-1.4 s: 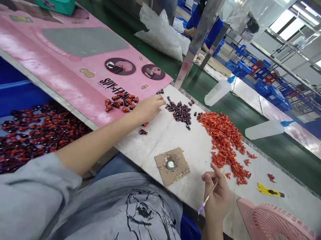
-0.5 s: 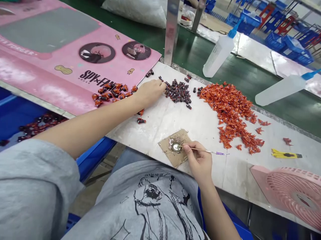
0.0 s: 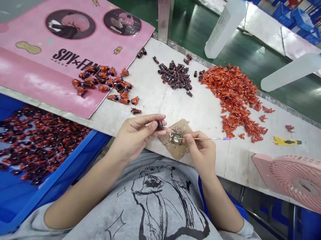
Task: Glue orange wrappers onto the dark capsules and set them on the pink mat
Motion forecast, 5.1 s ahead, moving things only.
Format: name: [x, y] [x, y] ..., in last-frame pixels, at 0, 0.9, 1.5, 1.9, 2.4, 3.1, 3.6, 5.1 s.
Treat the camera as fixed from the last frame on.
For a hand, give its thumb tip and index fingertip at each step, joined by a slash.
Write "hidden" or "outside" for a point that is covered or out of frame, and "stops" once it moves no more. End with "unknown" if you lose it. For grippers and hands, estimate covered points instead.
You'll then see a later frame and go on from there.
thin glue stick with purple grip: [208, 139] [213, 141] [213, 142] [213, 144] [210, 148] [212, 149] [214, 150] [218, 163]
dark capsule: [160, 125] [175, 137] [170, 137] [168, 139] [169, 142] [171, 145] [172, 145] [184, 143]
left hand: [168, 125]/[164, 118] [182, 137]/[175, 132] [176, 137]/[170, 132] [174, 139]/[168, 133] [174, 139]/[169, 133] [175, 144]/[173, 138] [175, 144]/[174, 138] [190, 141]/[185, 136]
right hand: [186, 133]/[183, 140] [188, 133]/[184, 140] [188, 137]/[186, 140] [189, 137]/[186, 141] [181, 142]/[180, 146] [181, 142]/[180, 146] [185, 142]/[181, 145] [196, 143]/[193, 143]

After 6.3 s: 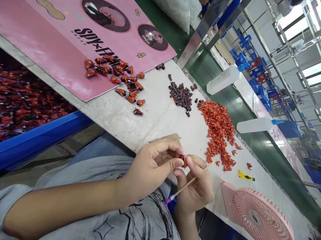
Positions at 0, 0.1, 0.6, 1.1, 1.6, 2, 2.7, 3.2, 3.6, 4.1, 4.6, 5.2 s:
thin glue stick with purple grip: [186, 185] [187, 183] [183, 187] [182, 183] [180, 179] [207, 168] [202, 169] [198, 169] [190, 164] [196, 158] [199, 161] [200, 164]
dark capsule: [182, 160] [182, 162] [176, 167] [169, 159] [163, 168] hidden hidden hidden hidden hidden hidden hidden
orange wrapper: [185, 161] [185, 163] [178, 169] [174, 159] [169, 168] hidden hidden hidden hidden hidden hidden hidden
dark capsule: hidden hidden hidden hidden hidden hidden hidden [162, 121] [164, 142] [166, 149] stops
left hand: [184, 161]/[184, 157] [183, 160]/[184, 155] [175, 158]/[179, 166] [169, 155]/[163, 167] [163, 171]/[162, 172] [120, 76]/[114, 85] [183, 87]/[186, 81] [168, 122]/[169, 117] [167, 142]/[166, 137] [167, 150]/[169, 144] [168, 150]/[170, 146] [166, 150]/[172, 146]
right hand: [175, 169]/[186, 159] [179, 168]/[186, 161] [178, 167]/[175, 164] unknown

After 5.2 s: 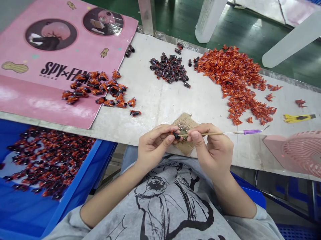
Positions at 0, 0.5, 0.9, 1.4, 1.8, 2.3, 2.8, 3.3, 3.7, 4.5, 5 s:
thin glue stick with purple grip: [221, 133] [206, 126] [220, 126] [216, 125] [317, 146] [239, 120] [239, 124] [238, 135] [218, 145] [205, 165] [204, 165]
dark capsule: [177, 136] [174, 134] [176, 135] [177, 135] [177, 136] [181, 136] [173, 139] [178, 145] [187, 147] [177, 150] [177, 158]
orange wrapper: hidden hidden hidden hidden hidden hidden [227, 121] [214, 128] [196, 139] [183, 148] [182, 157]
left hand: [176, 136]/[179, 129] [174, 134]/[175, 126] [178, 135]/[178, 128] [179, 136]/[178, 130] [177, 136]/[177, 130] [180, 136]/[178, 131] [178, 136]/[178, 131] [183, 143]/[181, 138] [192, 143]/[190, 139] [187, 150]/[184, 144] [183, 149]/[190, 158]
right hand: [191, 130]/[187, 138] [189, 127]/[188, 136] [197, 123]/[192, 131] [190, 124]/[186, 132] [284, 115]/[254, 121] [230, 114]/[225, 116] [228, 117]/[224, 114] [228, 123]/[227, 121] [197, 136]/[201, 134] [183, 160]/[184, 147] [184, 155]/[177, 158]

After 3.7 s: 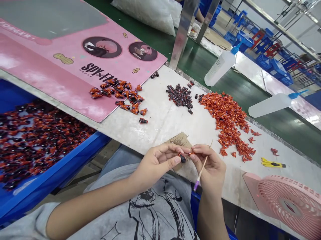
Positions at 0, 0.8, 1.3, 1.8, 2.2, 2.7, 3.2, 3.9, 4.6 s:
thin glue stick with purple grip: [203, 165] [192, 176] [191, 176] [191, 172] [190, 175] [190, 173] [215, 169] [201, 164] [213, 163]
dark capsule: [183, 159] [177, 158] [176, 165] [175, 161] [175, 163] [168, 149] hidden hidden [151, 115]
orange wrapper: [188, 156] [180, 159] [178, 166] [178, 161] [180, 163] [172, 149] hidden hidden [149, 112]
dark capsule: hidden hidden hidden hidden hidden hidden hidden [165, 126] [173, 154]
left hand: [185, 157]/[183, 154] [180, 162]/[180, 156] [177, 161]/[182, 169] [176, 159]/[173, 164] [176, 160]/[176, 167] [167, 145]/[169, 149] [168, 99]/[166, 97] [165, 127]/[164, 126] [180, 157]/[176, 147]
right hand: [189, 154]/[192, 153] [174, 170]/[180, 158] [176, 166]/[173, 166] [176, 164]/[174, 161] [177, 168]/[177, 162] [177, 170]/[175, 155] [225, 168]/[205, 146] [186, 153]/[180, 154] [199, 155]/[189, 157]

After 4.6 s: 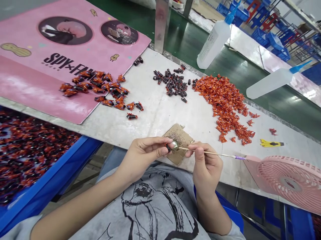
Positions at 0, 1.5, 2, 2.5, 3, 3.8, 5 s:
thin glue stick with purple grip: [213, 153] [209, 154] [212, 157] [235, 158] [224, 151] [185, 164] [177, 177]
dark capsule: [169, 148] [174, 156] [175, 157] [175, 159] [173, 159] [159, 149] [156, 165]
orange wrapper: hidden hidden hidden hidden hidden [172, 143] [159, 165]
left hand: [176, 151]/[172, 141] [176, 154]/[178, 148] [179, 157]/[180, 149] [178, 158]/[175, 150] [180, 158]/[177, 150] [164, 144]/[164, 141] [165, 155]/[170, 165]
right hand: [197, 146]/[187, 149] [193, 149]/[183, 153] [199, 152]/[187, 153] [232, 142]/[232, 141] [223, 137]/[221, 139] [173, 148]/[174, 145] [164, 160]/[156, 159]

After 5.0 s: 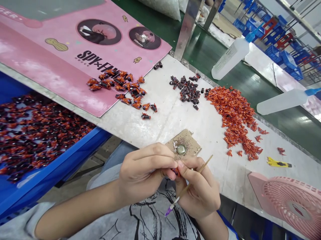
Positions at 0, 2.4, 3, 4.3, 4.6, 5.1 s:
thin glue stick with purple grip: [189, 185] hidden [208, 162] [217, 171] [219, 167] [217, 167]
dark capsule: [172, 171] [159, 98] stops
orange wrapper: [176, 171] [157, 95] stops
dark capsule: hidden [175, 120] [174, 145] [181, 157] [182, 160] [183, 161]
left hand: [180, 161]/[185, 173] [178, 123]/[181, 119] [183, 146]/[177, 142] [186, 160]/[183, 151] [187, 162]/[184, 153] [186, 164]/[185, 155]

